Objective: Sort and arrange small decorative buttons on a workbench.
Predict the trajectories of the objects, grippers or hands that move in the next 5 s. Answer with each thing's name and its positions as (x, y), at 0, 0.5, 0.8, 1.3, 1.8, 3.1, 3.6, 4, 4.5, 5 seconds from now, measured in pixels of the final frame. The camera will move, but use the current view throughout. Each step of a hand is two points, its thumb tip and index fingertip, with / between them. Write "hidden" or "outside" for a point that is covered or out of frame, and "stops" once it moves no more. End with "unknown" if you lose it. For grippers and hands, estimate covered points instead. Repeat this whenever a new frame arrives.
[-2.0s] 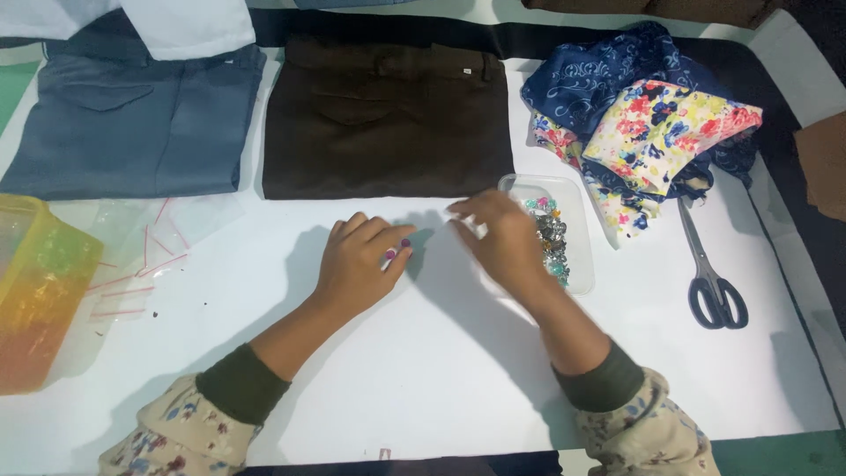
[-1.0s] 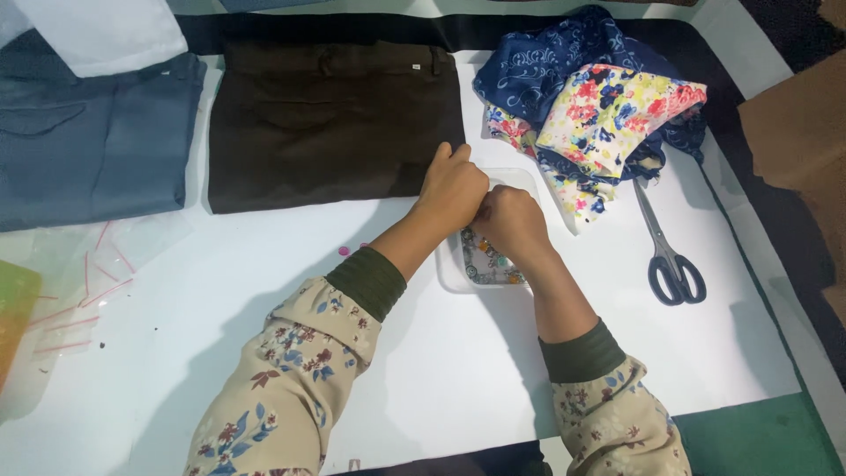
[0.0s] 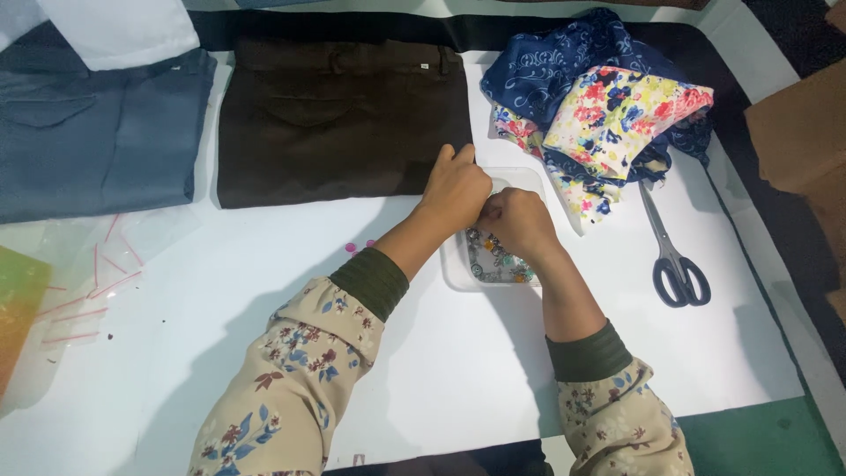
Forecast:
pink button: hidden (467, 192) (375, 253) stops
pink button: hidden (430, 183) (356, 253) (359, 269) (371, 265) (358, 265) stops
pink button: hidden hidden hidden hidden hidden hidden hidden (508, 182) (375, 267) (371, 264)
left hand: (471, 198)/(473, 199) (428, 193)/(431, 182) (352, 263)/(353, 251) (347, 275)/(352, 259) (361, 277)/(363, 263) (483, 193)/(496, 166) (482, 190)/(498, 166) (441, 197)/(457, 171) (340, 277)/(341, 268) (338, 284)/(341, 277)
right hand: (481, 224)/(483, 215) (465, 196)/(470, 188) (382, 257)/(379, 252) (376, 261)/(375, 260) (391, 245)/(391, 241) (507, 195)/(504, 196) (506, 195)/(501, 184) (505, 191)/(503, 162) (367, 272)/(356, 261) (351, 277)/(350, 274)

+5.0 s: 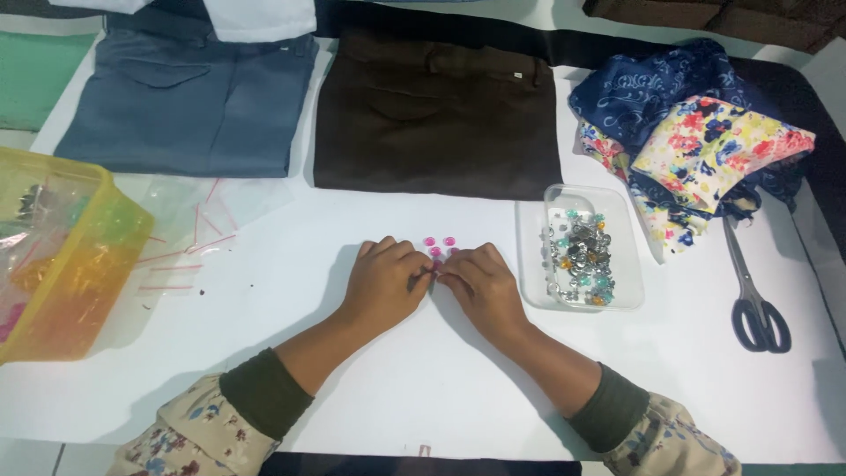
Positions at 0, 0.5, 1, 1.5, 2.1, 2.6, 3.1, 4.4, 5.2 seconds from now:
small clear zip bag: hidden hidden hidden (247, 214) (237, 217) (305, 237) (374, 268) (372, 290) (363, 280)
left hand: (424, 276)/(427, 270) (340, 236)/(345, 222) (231, 204)/(228, 184) (234, 206)/(233, 197) (224, 188)/(217, 171) (312, 223)/(295, 217) (369, 264)/(369, 265) (384, 312)/(362, 296) (386, 295)/(382, 258)
right hand: (442, 272)/(443, 268) (342, 295)/(342, 294) (256, 226)/(246, 201) (246, 231)/(245, 199) (242, 228)/(238, 193) (317, 226)/(314, 209) (390, 265)/(383, 258) (375, 293)/(373, 285) (378, 281)/(379, 267)

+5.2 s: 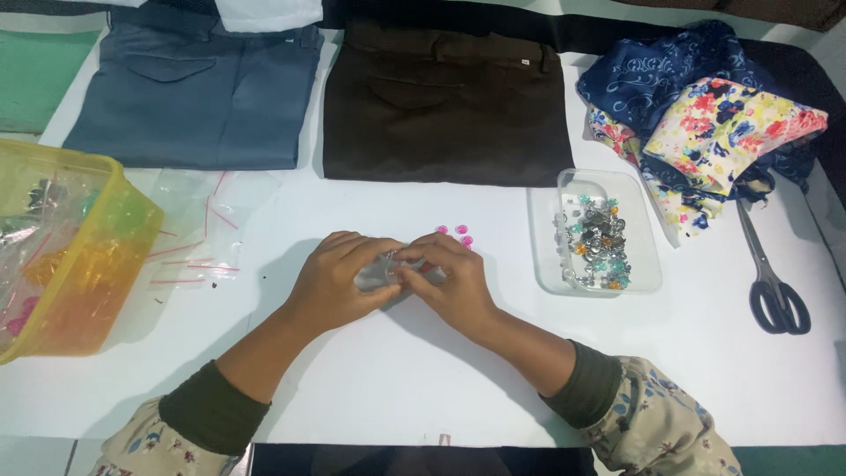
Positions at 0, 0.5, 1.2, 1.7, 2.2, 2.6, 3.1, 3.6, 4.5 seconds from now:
pink button: (442, 230) (442, 230) (442, 230) (442, 234) (442, 237) (437, 240) (398, 254) hidden hidden
pink button: (447, 239) (447, 239) hidden hidden hidden hidden hidden (442, 233) (396, 251)
pink button: (449, 252) (449, 252) (446, 252) (400, 255) hidden hidden hidden hidden hidden
right hand: (395, 270)/(396, 256) (457, 229)/(449, 217) (448, 255)/(441, 252) (406, 259)/(400, 246) (449, 245)/(443, 236) (442, 245)/(438, 235) (399, 259)/(396, 248) (444, 225)/(438, 217) (410, 247)/(403, 235)

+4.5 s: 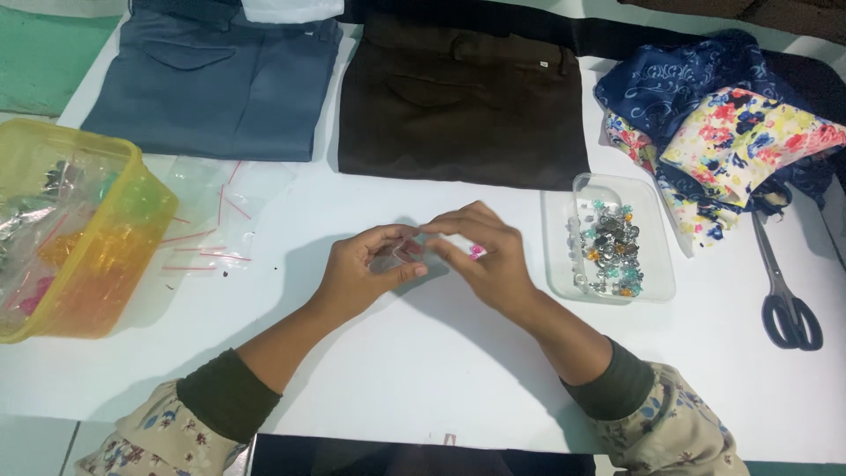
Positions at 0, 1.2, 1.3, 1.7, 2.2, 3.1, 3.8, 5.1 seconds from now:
right hand: (428, 242)/(421, 230) (433, 248)/(429, 235) (428, 252)/(425, 238) (468, 232)/(460, 220) (481, 243)/(480, 237) (469, 236)/(458, 229) (488, 251)/(485, 243) (479, 263)/(475, 258)

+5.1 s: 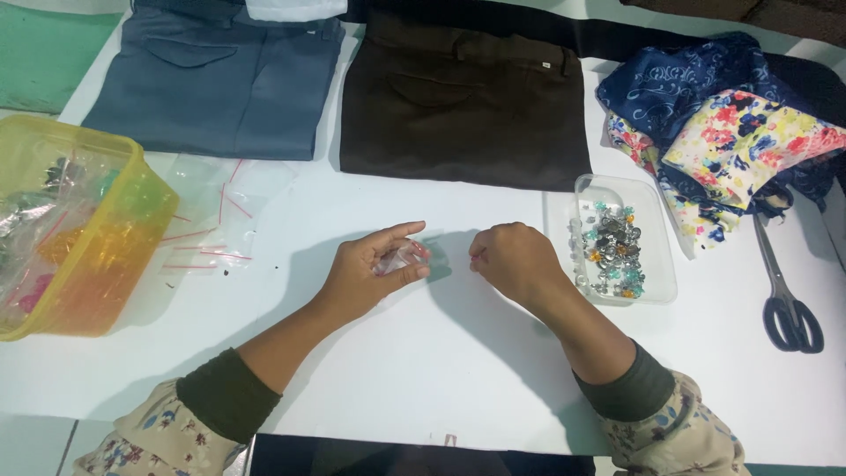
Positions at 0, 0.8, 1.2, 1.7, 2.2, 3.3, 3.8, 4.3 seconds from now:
pink button: (475, 259) (423, 251) hidden hidden hidden hidden hidden hidden
small clear zip bag: (399, 259) (399, 269) (396, 268) (399, 262) (322, 259) (23, 296) (13, 299) (13, 299)
left hand: (427, 273)/(426, 229) (422, 273)/(423, 226) (400, 257)/(419, 211) (406, 232)/(424, 223) (317, 214)/(330, 215) outside outside (233, 248)/(235, 237)
right hand: (480, 263)/(476, 258) (438, 245)/(423, 237) (425, 258)/(420, 252) (404, 240)/(407, 219) (328, 219)/(329, 192) (53, 278)/(46, 278) (26, 255)/(34, 244) (380, 254)/(374, 246)

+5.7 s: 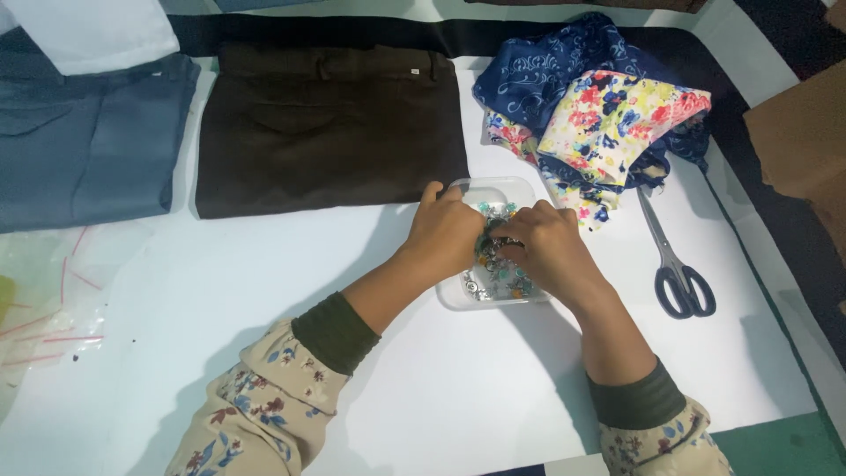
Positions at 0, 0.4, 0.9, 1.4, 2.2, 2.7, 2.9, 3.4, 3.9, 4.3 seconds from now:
small silver button: hidden hidden hidden hidden hidden hidden hidden (502, 225) (360, 274) (325, 271)
left hand: (465, 249)/(468, 240) (477, 236)/(490, 220) (474, 236)/(489, 219) (471, 233)/(486, 222) (477, 238)/(483, 235) (479, 239)/(486, 237) (478, 240)/(485, 235) (485, 226)/(493, 222) (344, 268)/(345, 262) (315, 280)/(315, 271)
right hand: (503, 255)/(496, 237) (510, 242)/(501, 229) (506, 233)/(500, 221) (506, 238)/(501, 230) (506, 239)/(497, 231) (500, 243)/(497, 235) (496, 247)/(494, 239) (502, 227)/(503, 220) (373, 277)/(367, 277) (335, 269)/(339, 267)

